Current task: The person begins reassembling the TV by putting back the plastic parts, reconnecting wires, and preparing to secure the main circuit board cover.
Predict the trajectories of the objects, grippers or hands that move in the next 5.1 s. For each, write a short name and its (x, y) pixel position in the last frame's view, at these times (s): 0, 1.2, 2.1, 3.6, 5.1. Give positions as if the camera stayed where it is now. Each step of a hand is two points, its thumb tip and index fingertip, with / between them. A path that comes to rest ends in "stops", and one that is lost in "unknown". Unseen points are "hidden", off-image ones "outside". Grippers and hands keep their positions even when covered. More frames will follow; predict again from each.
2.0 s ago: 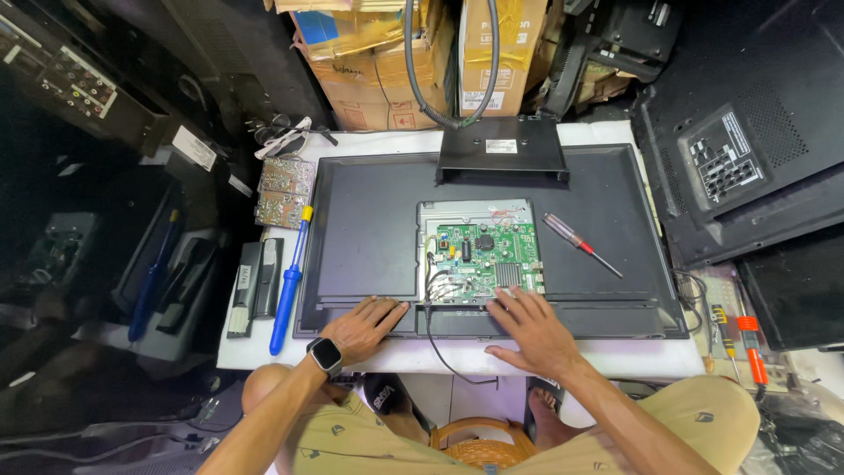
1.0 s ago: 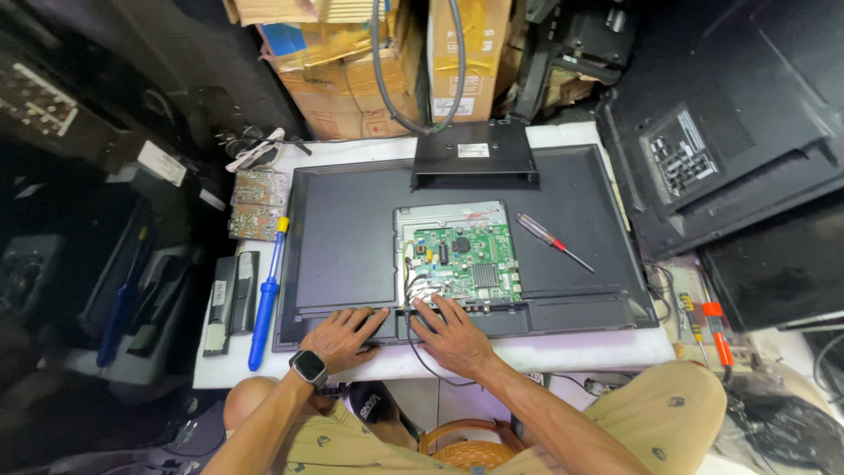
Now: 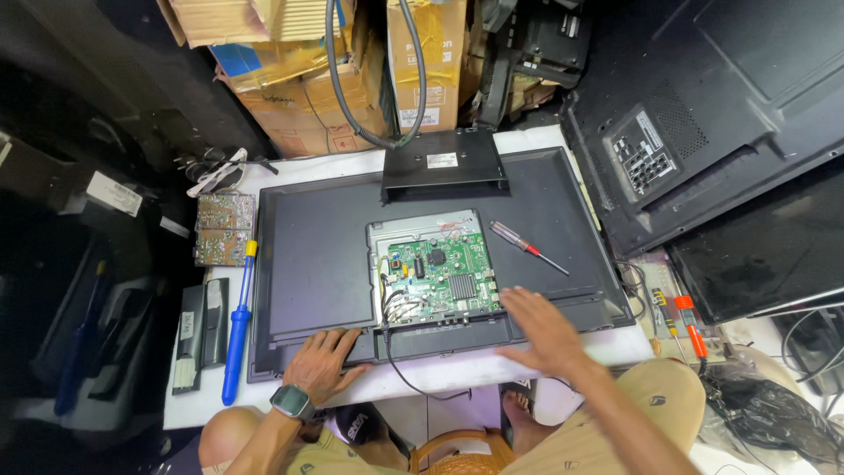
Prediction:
screwdriver with clear and red handle: (529, 248) (529, 248) (529, 248) (520, 263) (561, 249)
left hand: (368, 367)/(357, 330) (390, 357)/(369, 313) (379, 338)/(373, 303) (407, 257)/(403, 243) (438, 394)/(434, 382)
right hand: (492, 350)/(499, 295) (492, 352)/(478, 300) (513, 259)/(522, 235) (512, 270)/(519, 256) (553, 243)/(551, 248)

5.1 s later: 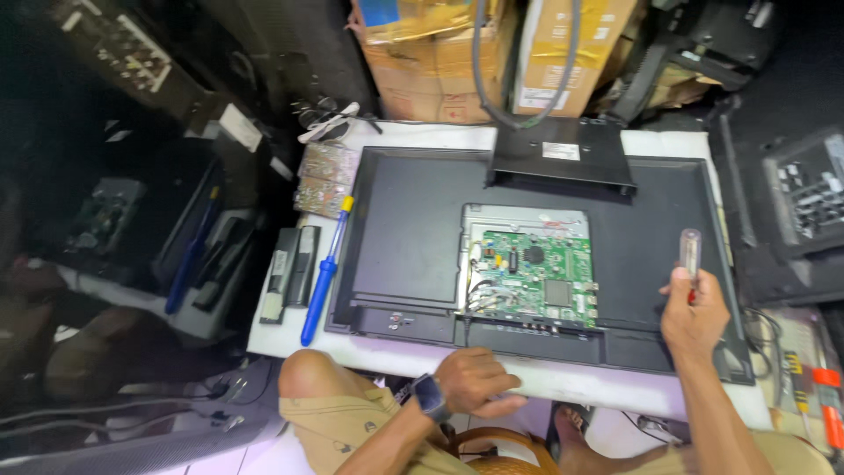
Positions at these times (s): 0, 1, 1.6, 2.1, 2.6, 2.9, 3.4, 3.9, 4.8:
screwdriver with clear and red handle: (691, 281) (648, 287) (689, 273) (712, 266) (703, 273) (704, 271) (692, 272) (639, 278) (644, 264)
black plastic circuit board cover: (561, 156) (561, 156) (561, 156) (561, 156) (561, 156) (570, 155) (538, 212) (531, 229) (539, 212)
left hand: (523, 403)/(516, 387) (572, 354)/(557, 350) (584, 353)/(575, 352) (543, 241)/(539, 245) (522, 180)/(516, 137) (513, 177)/(520, 147) (473, 252)/(479, 222) (472, 277)/(467, 243) (478, 254)/(465, 225)
right hand: (684, 272)/(677, 276) (634, 286)/(641, 272) (679, 268)/(672, 274) (704, 267)/(692, 265) (691, 267)/(681, 274) (691, 265)/(682, 273) (675, 268)/(670, 273) (621, 280)/(624, 279) (623, 265)/(622, 287)

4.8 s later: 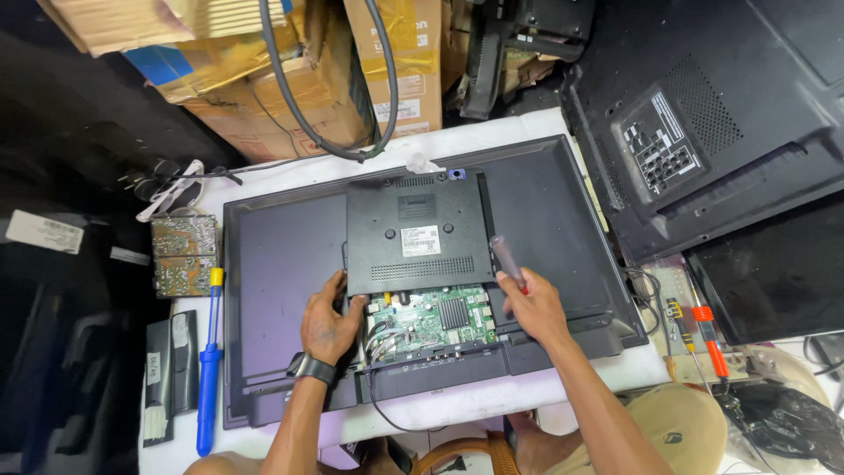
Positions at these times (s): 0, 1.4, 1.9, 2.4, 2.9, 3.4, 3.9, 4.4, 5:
screwdriver with clear and red handle: (516, 273) (507, 285) (498, 302) (494, 292) (371, 209) (470, 212) (501, 295) (506, 284) (503, 281)
black plastic circuit board cover: (418, 234) (417, 268) (413, 283) (409, 280) (403, 281) (413, 283) stops
crumpled white tissue: (422, 164) (422, 164) (422, 164) (422, 164) (395, 182) (402, 150) stops
left hand: (361, 301)/(341, 273) (350, 310)/(338, 302) (348, 337)/(336, 326) (349, 343)/(338, 332) (341, 344)/(330, 329) (340, 346)/(331, 327) (342, 325)/(342, 328) (342, 329)/(339, 317) (335, 326)/(333, 316)
right hand: (499, 276)/(505, 298) (495, 292)/(510, 304) (480, 308)/(505, 321) (473, 298)/(500, 303) (373, 219)/(380, 213) (459, 219)/(461, 205) (469, 306)/(487, 290) (482, 294)/(494, 287) (481, 297)/(495, 292)

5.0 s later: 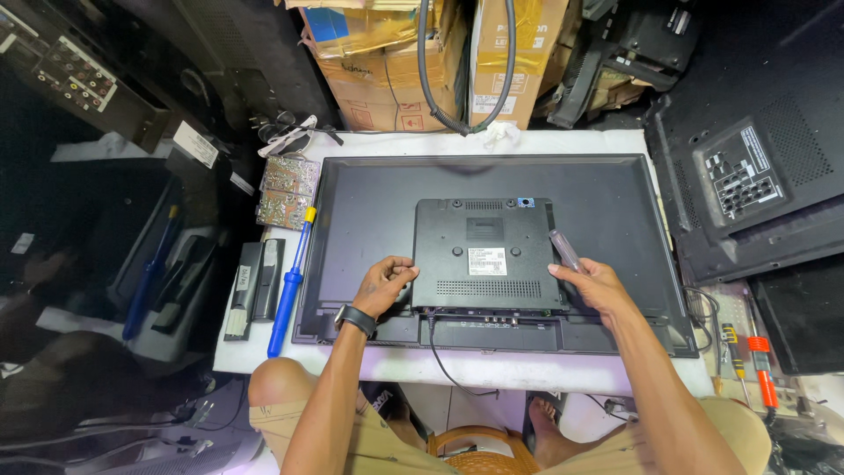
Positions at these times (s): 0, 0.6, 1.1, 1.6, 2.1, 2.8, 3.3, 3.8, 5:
screwdriver with clear and red handle: (574, 261) (580, 267) (581, 269) (574, 281) (572, 292) (606, 243) (526, 241) (451, 325) (450, 325)
left hand: (414, 269)/(410, 264) (419, 272)/(414, 265) (426, 282)/(419, 271) (424, 285)/(412, 257) (432, 310)/(436, 286) (453, 351)/(431, 271) (443, 335)/(427, 275) (437, 338)/(422, 273) (428, 337)/(422, 277)
right hand: (551, 271)/(562, 272) (553, 277)/(564, 272) (554, 280)/(568, 269) (550, 292)/(561, 273) (549, 301)/(559, 276) (590, 239)/(597, 248) (508, 242)/(527, 241) (454, 325)/(447, 294) (449, 323)/(446, 302)

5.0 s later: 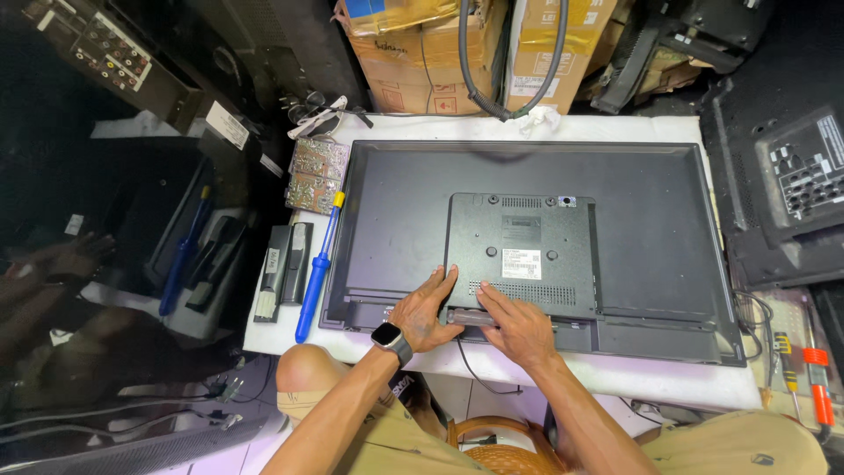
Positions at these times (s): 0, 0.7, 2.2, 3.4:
screwdriver with clear and red handle: (481, 319) (530, 374) (669, 267) (698, 274)
left hand: (460, 331)/(455, 269) (475, 313)/(485, 270) (480, 293)/(440, 244) (502, 302)/(461, 243)
right hand: (481, 317)/(479, 295) (530, 363)/(524, 341) (651, 263)/(640, 261) (693, 258)/(675, 253)

